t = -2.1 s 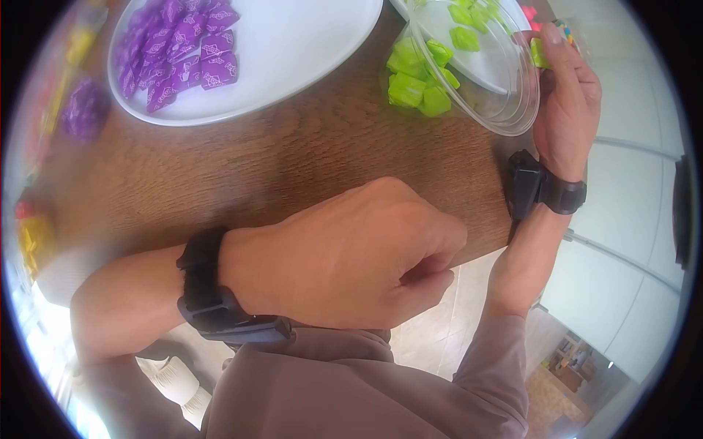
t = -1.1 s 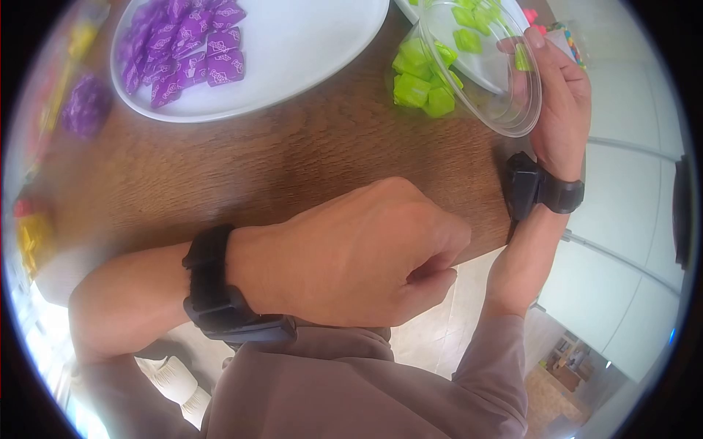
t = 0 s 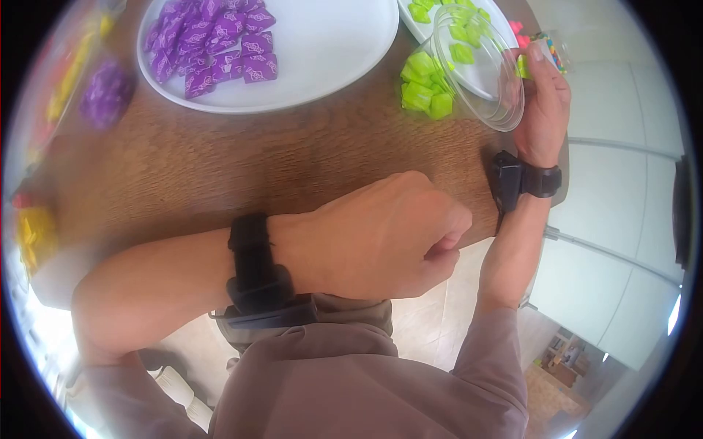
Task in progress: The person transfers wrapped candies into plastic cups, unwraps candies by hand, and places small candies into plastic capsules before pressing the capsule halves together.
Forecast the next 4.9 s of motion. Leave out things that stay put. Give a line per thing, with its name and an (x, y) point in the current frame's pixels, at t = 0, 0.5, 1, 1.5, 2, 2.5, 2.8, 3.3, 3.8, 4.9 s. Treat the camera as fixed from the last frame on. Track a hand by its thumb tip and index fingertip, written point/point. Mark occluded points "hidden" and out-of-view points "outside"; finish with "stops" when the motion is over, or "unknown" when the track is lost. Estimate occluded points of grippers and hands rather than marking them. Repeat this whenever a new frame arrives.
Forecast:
green wrapped candy: (523, 67) (530, 76) (530, 77) (561, 74) (576, 84) (577, 82) (579, 82) (580, 80) (573, 74) (572, 69)
right hand: (535, 46)/(505, 44) (545, 57)/(516, 55) (542, 56)/(518, 61) (560, 58)/(542, 53) (560, 67)/(545, 63) (588, 72)/(568, 57) (591, 74)/(571, 54) (591, 75)/(572, 51) (584, 72)/(568, 47) (587, 80)/(566, 47)

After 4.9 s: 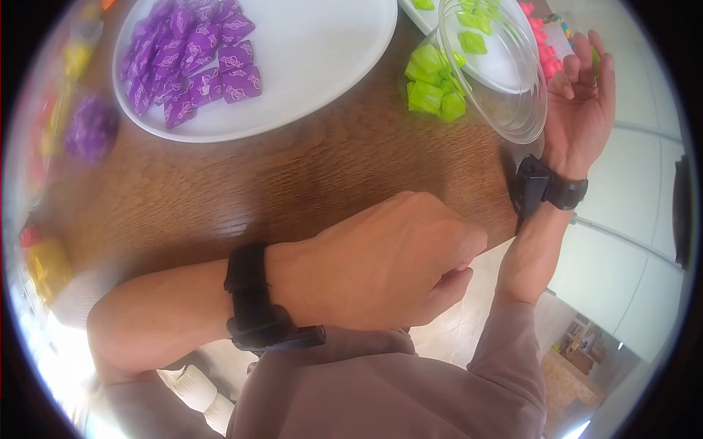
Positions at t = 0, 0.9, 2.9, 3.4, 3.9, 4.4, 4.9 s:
green wrapped candy: (595, 58) (599, 73) (580, 48) (580, 54) (570, 51) (567, 40) (568, 40)
right hand: (613, 71)/(588, 33) (619, 75)/(588, 51) (594, 65)/(574, 29) (604, 67)/(575, 36) (588, 63)/(570, 38) (587, 62)/(561, 27) (587, 59)/(564, 28)

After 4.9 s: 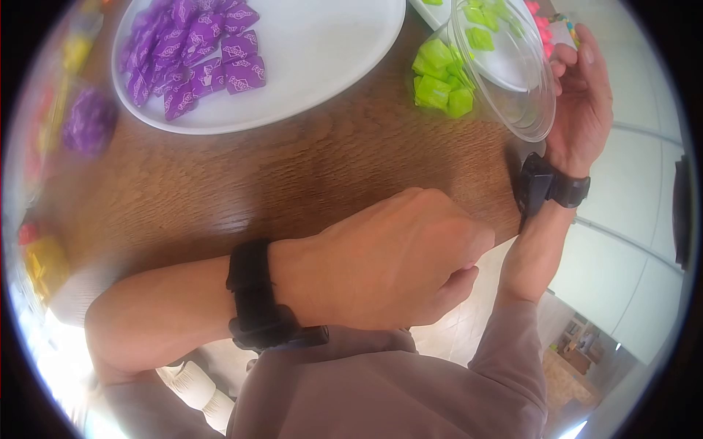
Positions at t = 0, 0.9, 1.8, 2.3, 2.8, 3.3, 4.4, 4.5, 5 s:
green wrapped candy: (576, 41) hidden (618, 280) (590, 222) (511, 309) (516, 326) (279, 262) (278, 271) (263, 261)
right hand: (594, 60)/(572, 28) (611, 66)/(596, 38) (642, 340)/(508, 346) (616, 286)/(512, 302) (489, 333)/(485, 329) (442, 344)/(460, 366) (283, 294)/(224, 267) (285, 295)/(224, 270) (278, 288)/(205, 268)

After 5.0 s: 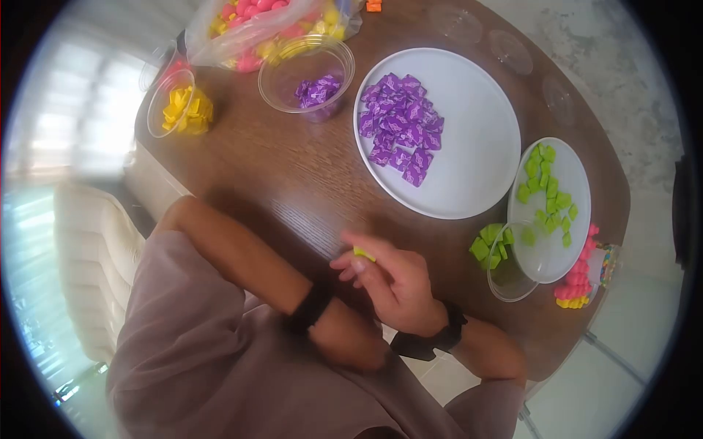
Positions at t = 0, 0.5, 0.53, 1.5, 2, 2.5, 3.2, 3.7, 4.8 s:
green wrapped candy: (364, 254) (363, 241) (363, 246) (374, 233) (352, 242) (348, 243) (343, 248) (345, 245) (336, 237)
left hand: (353, 355)/(351, 347) (339, 246)/(339, 236) (346, 253)/(347, 241) (363, 239)/(368, 234) (357, 257)/(362, 243) (358, 252)/(357, 246) (354, 258)/(347, 248) (357, 253)/(348, 246) (350, 237)/(350, 246)
right hand: (356, 268)/(340, 235) (356, 255)/(373, 193) (357, 255)/(373, 193) (357, 250)/(356, 202) (351, 252)/(348, 253) (348, 258)/(349, 255) (344, 268)/(350, 263) (343, 267)/(347, 261) (341, 275)/(338, 268)

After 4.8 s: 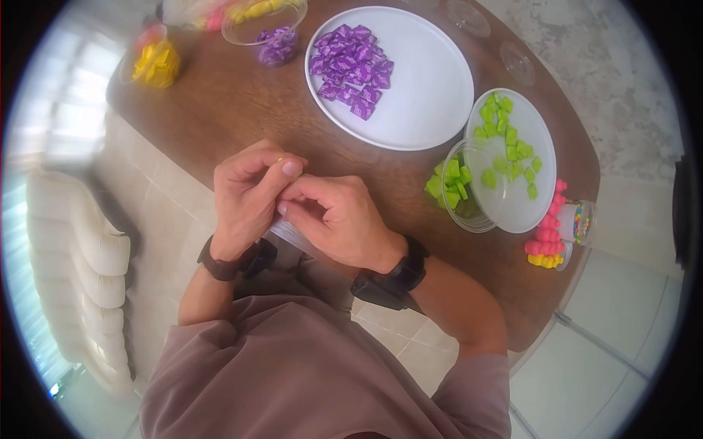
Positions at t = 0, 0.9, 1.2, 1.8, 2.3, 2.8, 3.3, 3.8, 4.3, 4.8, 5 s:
green wrapped candy: (281, 160) (283, 158) (280, 153) (279, 151) (275, 144) (286, 155) hidden hidden hidden hidden hidden
left hand: (295, 160)/(296, 171) (301, 159)/(298, 167) (300, 144)/(300, 162) (299, 150)/(298, 157) (292, 140)/(302, 156) (277, 137)/(292, 152) (447, 225)/(463, 184) (573, 421)/(571, 416) (616, 344)/(603, 358) (600, 347)/(621, 334) (567, 366)/(583, 365)
right hand: (286, 205)/(283, 197) (286, 207)/(289, 203) (291, 204)/(289, 197) (289, 206)/(287, 199) (290, 206)/(289, 199) (287, 206)/(288, 201) (292, 217)/(292, 214) (291, 208)/(292, 203) (292, 211)/(299, 211) (287, 212)/(293, 208) (290, 213)/(294, 209)

